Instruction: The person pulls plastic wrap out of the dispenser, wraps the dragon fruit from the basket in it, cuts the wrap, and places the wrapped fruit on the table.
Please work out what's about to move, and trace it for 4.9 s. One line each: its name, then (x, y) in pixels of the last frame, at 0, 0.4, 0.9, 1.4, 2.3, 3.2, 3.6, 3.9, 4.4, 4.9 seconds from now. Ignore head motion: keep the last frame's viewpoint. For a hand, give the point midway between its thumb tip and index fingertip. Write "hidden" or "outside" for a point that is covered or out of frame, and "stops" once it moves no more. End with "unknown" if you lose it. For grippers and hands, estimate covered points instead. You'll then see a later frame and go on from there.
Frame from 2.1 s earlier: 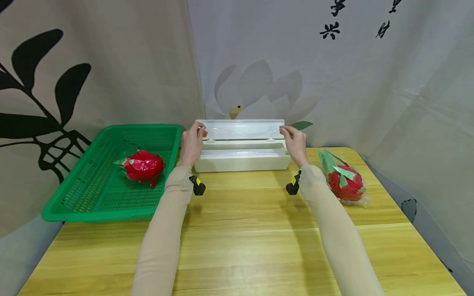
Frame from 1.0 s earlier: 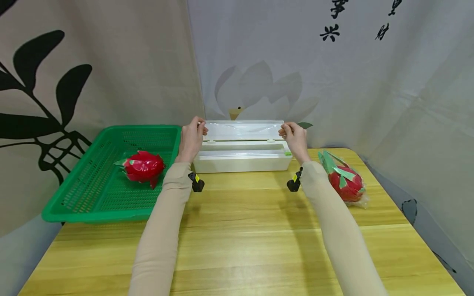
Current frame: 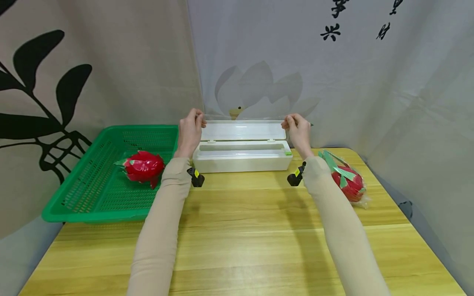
clear plastic wrap sheet: (244, 134) (244, 132) (243, 129) (243, 127) (244, 122) (244, 119) (244, 116) (244, 114) (244, 111) (245, 108)
left hand: (200, 115) (199, 111) (198, 108) (197, 104) (194, 96) (190, 88) (189, 84) (188, 81) (186, 75) (184, 69)
right hand: (281, 118) (282, 114) (283, 110) (285, 105) (287, 97) (290, 89) (291, 84) (293, 80) (295, 74) (298, 68)

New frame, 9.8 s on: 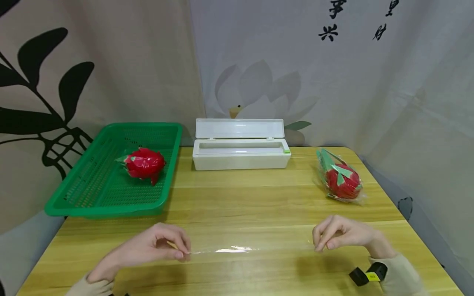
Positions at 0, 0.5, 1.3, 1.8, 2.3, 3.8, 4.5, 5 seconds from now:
clear plastic wrap sheet: (247, 200) (246, 210) (245, 215) (246, 217) stops
left hand: (180, 257) (187, 270) (190, 282) (195, 284) (204, 281) (164, 161) (147, 159) (147, 166)
right hand: (315, 248) (306, 259) (301, 263) (302, 264) (292, 251) (283, 248) (283, 248) unknown

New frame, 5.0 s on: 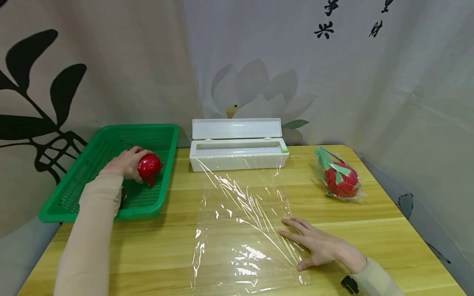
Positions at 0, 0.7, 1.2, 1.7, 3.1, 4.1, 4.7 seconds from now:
red dragon fruit with green tips: (141, 166) (140, 165) (138, 157) (141, 148) (211, 170) (249, 216) (249, 221)
left hand: (144, 169) (143, 167) (141, 158) (145, 150) (215, 177) (254, 221) (254, 226)

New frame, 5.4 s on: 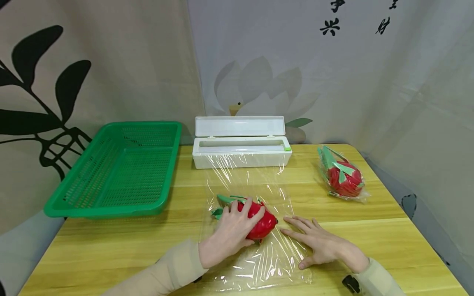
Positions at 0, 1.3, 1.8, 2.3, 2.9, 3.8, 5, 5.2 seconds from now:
clear plastic wrap sheet: (247, 218) (247, 218) (247, 218) (248, 217) (247, 215) (247, 200) stops
left hand: (256, 225) (217, 245) (207, 278) (200, 286) (202, 276) (212, 221) (231, 216) (236, 222)

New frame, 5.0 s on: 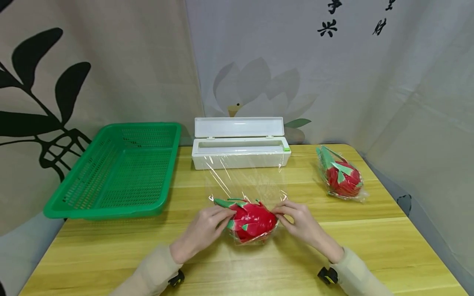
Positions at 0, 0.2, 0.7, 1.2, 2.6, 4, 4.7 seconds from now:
clear plastic wrap sheet: (247, 198) (247, 198) (248, 198) (247, 196) (245, 189) stops
red dragon fruit with green tips: (250, 221) (251, 221) (251, 220) (252, 215) (255, 201) stops
left hand: (230, 216) (235, 222) (239, 231) (242, 220) (241, 190) (247, 201) (246, 202)
right hand: (269, 214) (266, 215) (256, 228) (256, 219) (265, 191) (259, 204) (257, 200)

